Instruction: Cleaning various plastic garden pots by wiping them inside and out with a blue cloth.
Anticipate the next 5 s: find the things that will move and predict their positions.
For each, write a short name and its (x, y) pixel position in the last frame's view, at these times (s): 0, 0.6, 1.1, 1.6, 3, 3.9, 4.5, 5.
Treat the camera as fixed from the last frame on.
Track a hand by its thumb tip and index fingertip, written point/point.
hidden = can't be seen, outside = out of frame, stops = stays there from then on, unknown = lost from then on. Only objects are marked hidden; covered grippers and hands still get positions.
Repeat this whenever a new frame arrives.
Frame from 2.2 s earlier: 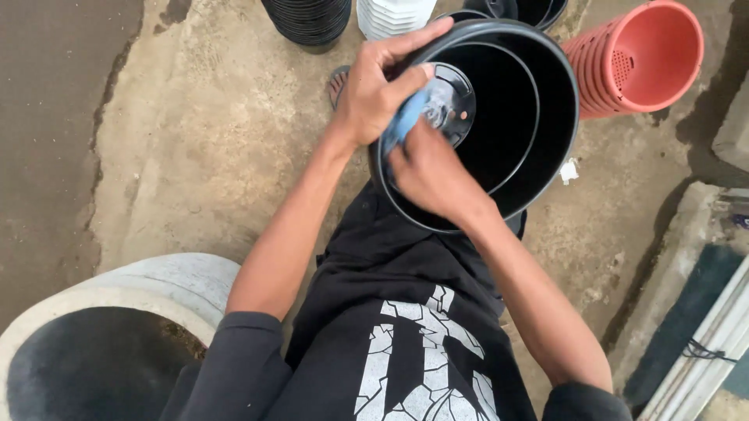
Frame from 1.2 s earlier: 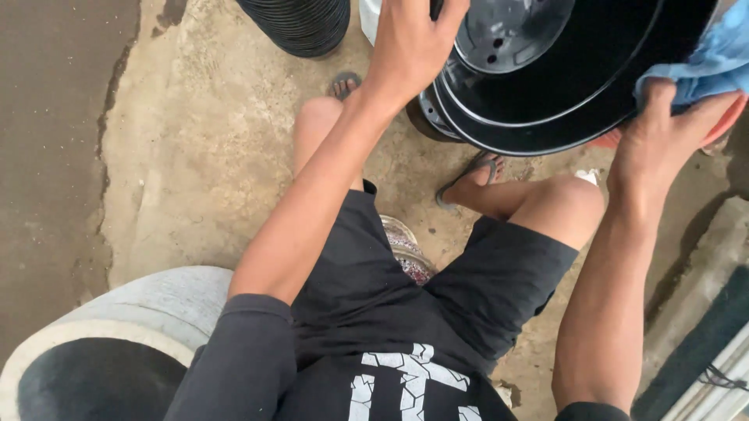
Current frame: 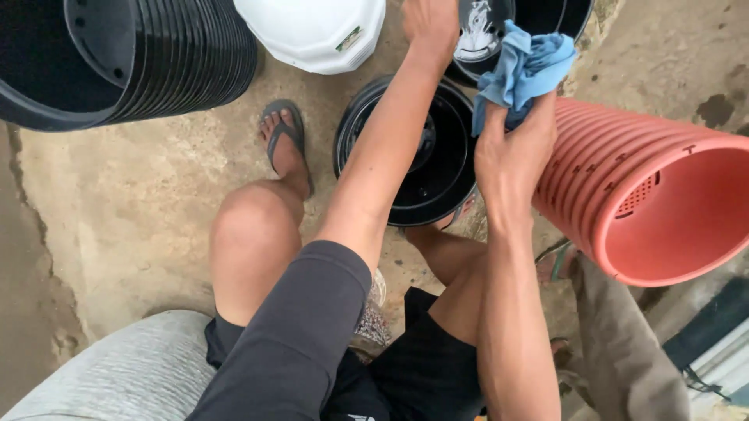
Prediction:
black plastic garden pot: (515, 23) outside outside (469, 115) outside outside outside outside
blue cloth: (523, 72) (517, 61) (614, 60) (625, 173) outside outside outside outside
right hand: (501, 97)/(531, 56) (500, 80)/(518, 59) (591, 72)/(606, 62) (584, 180)/(600, 151) outside outside outside outside

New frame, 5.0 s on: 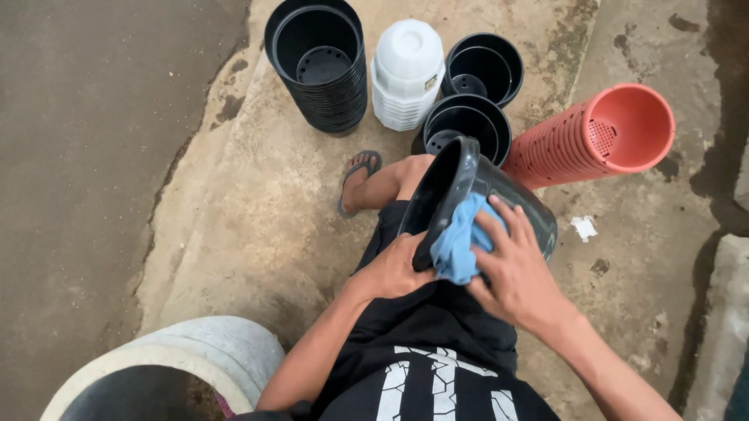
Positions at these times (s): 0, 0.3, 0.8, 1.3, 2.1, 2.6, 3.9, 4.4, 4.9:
black plastic garden pot: (480, 210) (491, 203) (469, 221) (511, 216) (502, 240) (503, 202) (484, 212) (495, 204) (487, 215)
blue cloth: (461, 240) (484, 223) (511, 241) (544, 145) (563, 176) (508, 249) (549, 204) (531, 207) (486, 202)
left hand: (451, 270)/(448, 259) (461, 262)/(458, 252) (498, 259)/(468, 221) (460, 263)/(442, 254) (442, 245)/(431, 265) (485, 227)/(475, 240) (474, 248)/(459, 251) (463, 243)/(451, 242) (443, 219)/(428, 237)
right hand: (470, 269)/(468, 248) (491, 252)/(486, 227) (513, 269)/(519, 230) (548, 171)/(543, 185) (566, 206)/(555, 211) (486, 269)/(504, 248) (533, 234)/(540, 229) (503, 239)/(516, 211) (472, 233)/(487, 198)

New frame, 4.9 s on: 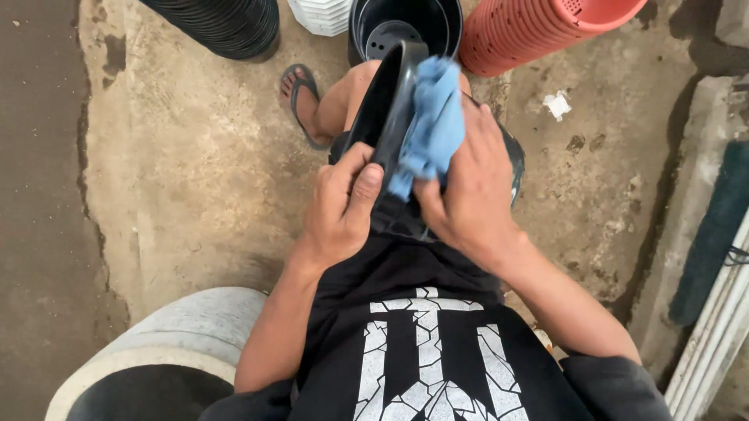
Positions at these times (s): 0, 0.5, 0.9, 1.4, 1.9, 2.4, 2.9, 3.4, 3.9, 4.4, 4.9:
black plastic garden pot: (433, 143) (439, 141) (413, 177) (450, 172) (426, 184) (433, 165) (423, 190) (422, 195) (449, 196) (429, 229) (425, 214)
blue cloth: (429, 125) (378, 174) (399, 95) (472, 130) (445, 200) (419, 212) (475, 153) (465, 149) (405, 195) (475, 158) (480, 142)
left hand: (376, 163)/(367, 186) (384, 172)/(389, 183) (415, 233)/(382, 232) (420, 224)/(387, 213) (436, 250)/(394, 240) (435, 215)/(403, 225) (379, 255)/(363, 235) (392, 241)/(362, 227) (436, 224)/(385, 231) (372, 262)/(358, 239) (359, 252)/(359, 229)
right hand: (418, 170)/(431, 117) (401, 230)/(370, 189) (421, 100)/(393, 90) (470, 121)/(460, 115) (449, 201)/(449, 182) (419, 201)/(437, 182) (478, 127)/(465, 138) (469, 132)/(453, 133) (405, 194)/(424, 182) (477, 129)/(467, 137) (498, 108)/(472, 126)

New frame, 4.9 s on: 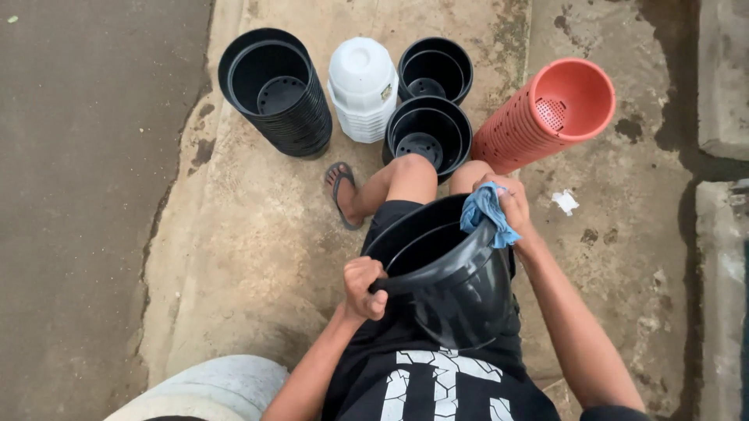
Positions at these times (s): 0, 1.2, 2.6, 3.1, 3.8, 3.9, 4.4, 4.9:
black plastic garden pot: (442, 269) (447, 245) (445, 254) (447, 267) (443, 277) (443, 279) (434, 285) (438, 277)
blue cloth: (486, 213) (435, 241) (455, 243) (488, 228) (488, 236) (476, 255) (491, 231) (483, 242)
left hand: (385, 296)/(386, 283) (423, 237)/(416, 257) (450, 248)/(437, 257) (394, 253)/(390, 270) (431, 257)/(417, 281) (453, 257)/(436, 282) (366, 244)/(369, 270) (369, 265)/(378, 288)
right hand: (497, 187)/(479, 201) (431, 229)/(443, 223) (454, 232)/(460, 227) (496, 208)/(497, 216) (499, 218)/(504, 233) (479, 237)/(482, 239) (503, 213)/(491, 228) (497, 230)/(478, 230)

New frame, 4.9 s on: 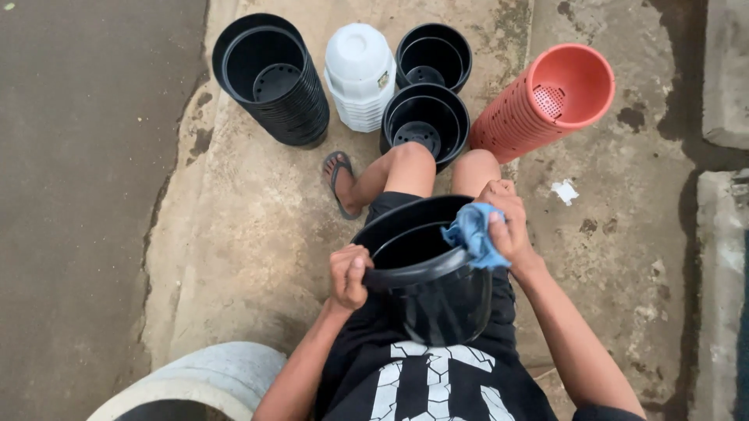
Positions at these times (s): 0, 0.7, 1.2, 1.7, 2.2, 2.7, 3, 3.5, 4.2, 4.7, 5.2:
black plastic garden pot: (428, 267) (416, 273) (423, 238) (430, 276) (431, 246) (428, 206) (433, 244) (436, 208) (428, 220) (431, 225) (437, 235)
blue cloth: (474, 233) (469, 240) (398, 236) (420, 218) (419, 203) (387, 240) (429, 192) (411, 227) (411, 216) (423, 207) (448, 179)
left hand: (360, 255)/(370, 278) (350, 250)/(358, 270) (396, 243)/(393, 264) (354, 286)/(372, 290) (414, 309)/(384, 312) (428, 251)/(401, 264) (417, 300)/(388, 307) (441, 247)/(403, 266) (426, 250)/(395, 260) (434, 254)/(408, 257) (410, 289)/(388, 284)
right hand: (487, 220)/(470, 221) (483, 230)/(463, 229) (394, 225)/(410, 223) (417, 192)/(417, 202) (415, 190)/(423, 194) (385, 236)/(397, 223) (431, 169)/(433, 176) (409, 208)/(423, 197) (412, 195)/(422, 189) (427, 188)/(434, 185) (459, 160)/(460, 172)

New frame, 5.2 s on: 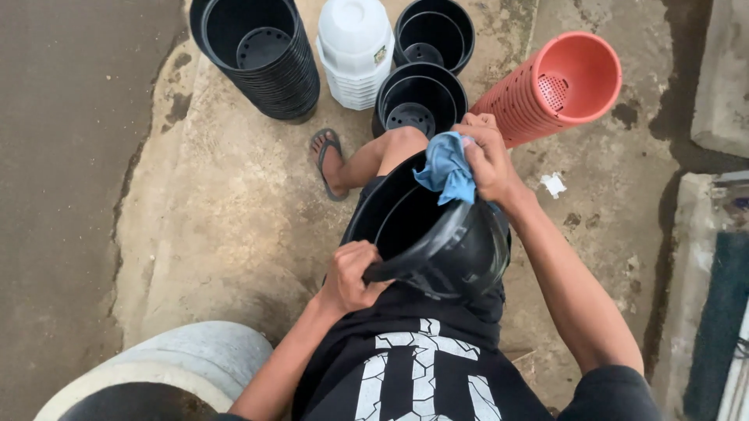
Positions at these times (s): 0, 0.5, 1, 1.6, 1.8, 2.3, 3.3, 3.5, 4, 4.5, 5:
black plastic garden pot: (431, 228) (429, 209) (432, 198) (396, 164) (415, 163) (413, 183) (419, 180) (452, 182) (453, 213) (451, 226) (462, 229)
blue cloth: (447, 168) (449, 141) (475, 145) (449, 222) (509, 198) (464, 174) (501, 226) (452, 247) (485, 193) (455, 221) (432, 177)
left hand: (399, 284)/(376, 276) (415, 249)/(390, 255) (417, 252)/(393, 256) (345, 175)/(350, 169) (323, 170)/(335, 153) (374, 167)/(368, 132) (327, 161)/(347, 132) (354, 162)/(393, 138) (423, 196)/(420, 143) (411, 205)/(411, 152) (418, 206)/(443, 161)
right hand: (460, 149)/(459, 161) (463, 165)/(455, 144) (484, 168)/(482, 147) (426, 234)/(438, 204) (475, 207)/(484, 181) (451, 205)/(481, 168) (472, 236)/(485, 247) (442, 258)/(464, 267) (480, 194)/(481, 188) (438, 241)/(439, 231) (420, 196)/(415, 197)

